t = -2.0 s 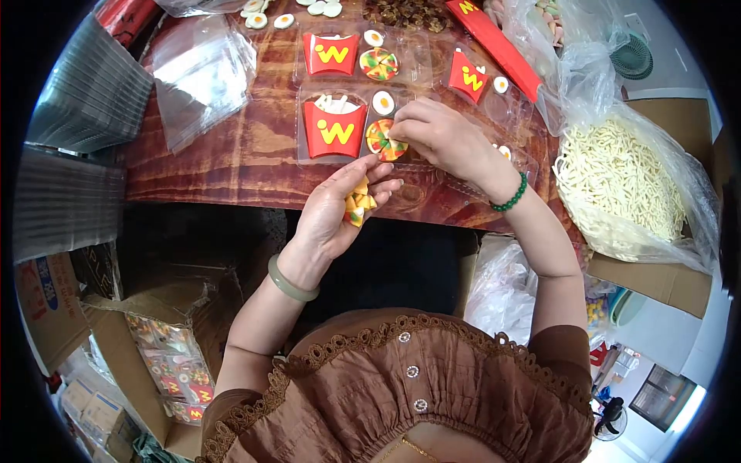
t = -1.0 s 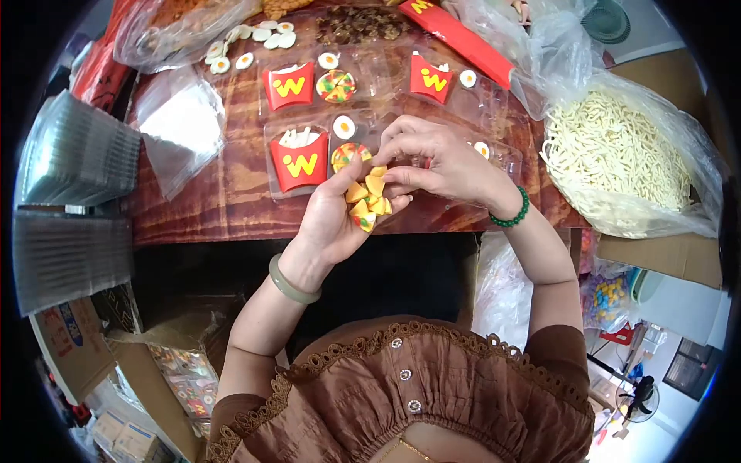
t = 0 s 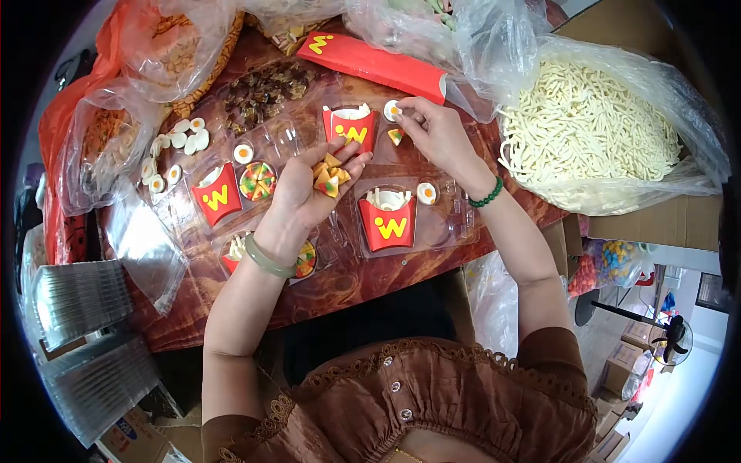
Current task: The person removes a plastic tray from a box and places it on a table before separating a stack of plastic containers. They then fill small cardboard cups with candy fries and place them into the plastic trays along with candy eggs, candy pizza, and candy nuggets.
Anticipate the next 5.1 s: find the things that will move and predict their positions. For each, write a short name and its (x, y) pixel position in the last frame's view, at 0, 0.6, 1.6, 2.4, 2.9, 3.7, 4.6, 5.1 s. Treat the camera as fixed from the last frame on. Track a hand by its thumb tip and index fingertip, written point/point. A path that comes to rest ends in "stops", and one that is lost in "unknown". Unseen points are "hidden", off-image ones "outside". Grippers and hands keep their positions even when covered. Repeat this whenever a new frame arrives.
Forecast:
handful of candy pizza slices: (330, 176) (353, 180) (342, 177) (343, 173) (344, 174) (353, 170) (376, 179) (361, 163)
left hand: (325, 143)/(344, 141) (344, 141)/(374, 142) (339, 141)/(361, 140) (338, 144)/(355, 143) (342, 145)/(360, 143) (348, 142)/(370, 138) (387, 157)/(398, 155) (366, 141)/(382, 143)
right hand: (396, 121)/(399, 114) (376, 161)/(372, 149) (389, 139)/(389, 132) (394, 148)/(398, 143) (386, 131)/(392, 126) (392, 163)/(392, 152) (413, 166)/(398, 150) (411, 145)/(416, 141)

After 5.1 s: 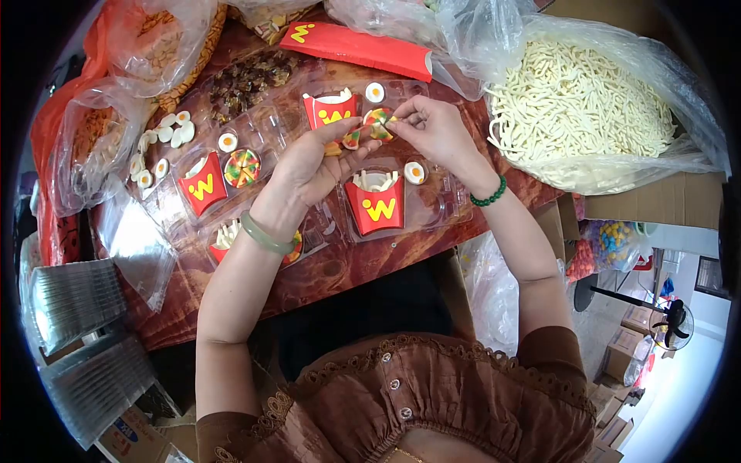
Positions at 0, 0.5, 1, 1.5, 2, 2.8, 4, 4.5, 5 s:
handful of candy pizza slices: (344, 142) (347, 145) (359, 187) (369, 198) (401, 246) (407, 277) (394, 264) hidden hidden
candy pizza slice: hidden hidden hidden (374, 185) (416, 230) (426, 199) stops
left hand: (348, 120)/(364, 122) (347, 119)/(370, 119) (356, 158)/(381, 155) (363, 171)/(390, 166) (393, 216)/(417, 209) (413, 246)/(428, 244) (397, 244)/(412, 223) unknown
right hand: (396, 124)/(400, 120) (377, 132)/(380, 126) (396, 118)/(388, 111) (397, 126)/(394, 116) (429, 234)/(420, 223) (434, 230)/(433, 214) (428, 209)/(421, 199) (427, 207)/(422, 200) (432, 245)/(424, 236)

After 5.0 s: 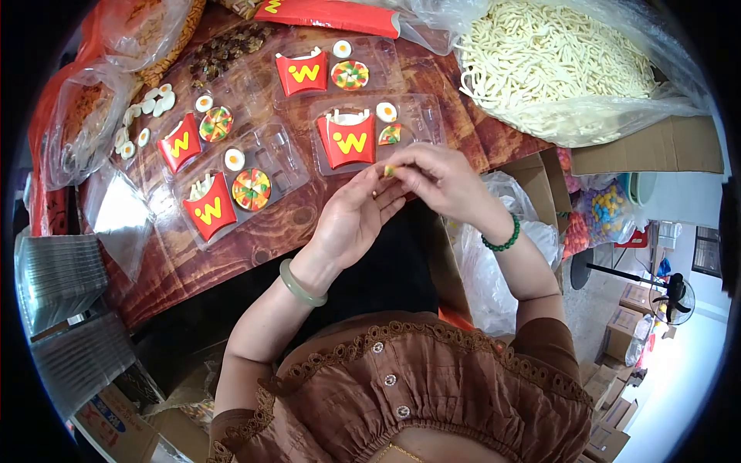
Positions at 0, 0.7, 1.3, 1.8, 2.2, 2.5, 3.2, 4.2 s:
left hand: (367, 167)/(396, 161) (375, 170)/(389, 163) (369, 171)/(380, 164) (371, 173)/(380, 162) (471, 286)/(485, 261) (437, 242)/(458, 234) (223, 65)/(220, 21) (65, 118)/(68, 111)
right hand: (400, 175)/(391, 165) (396, 161)/(382, 150) (397, 147)/(388, 140) (394, 151)/(392, 143) (438, 148)/(427, 136) (398, 143)/(392, 131) (492, 234)/(488, 223) (361, 214)/(348, 197)

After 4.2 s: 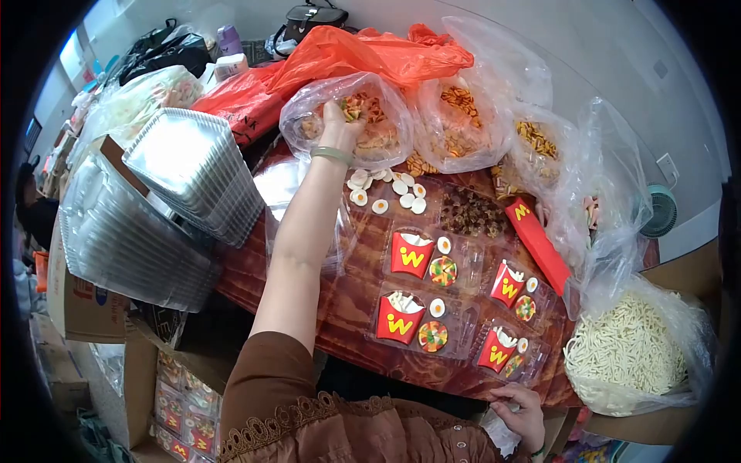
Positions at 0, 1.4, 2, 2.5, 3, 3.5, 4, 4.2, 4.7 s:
handful of candy pizza slices: (351, 110) (477, 384) (485, 382) (494, 388) (494, 390) (495, 388) (503, 395) (503, 403) (499, 393)
candy pizza slice: hidden hidden hidden (496, 390) (497, 392) (499, 391) (507, 397) (513, 406) (528, 387)
left hand: (341, 97)/(345, 93) (484, 368)/(495, 366) (494, 368)/(500, 364) (502, 373)/(508, 367) (504, 376)/(509, 371) (504, 373)/(511, 369) (513, 380)/(518, 376) (515, 388)/(520, 385) (512, 380)/(516, 377)
right hand: (492, 404)/(494, 392) (529, 378)/(528, 373) (521, 384)/(522, 379) (516, 393)/(519, 386) (529, 379)/(528, 375) (535, 379)/(536, 372) (517, 432)/(522, 425) (518, 416)/(523, 408) (533, 390)/(538, 387)

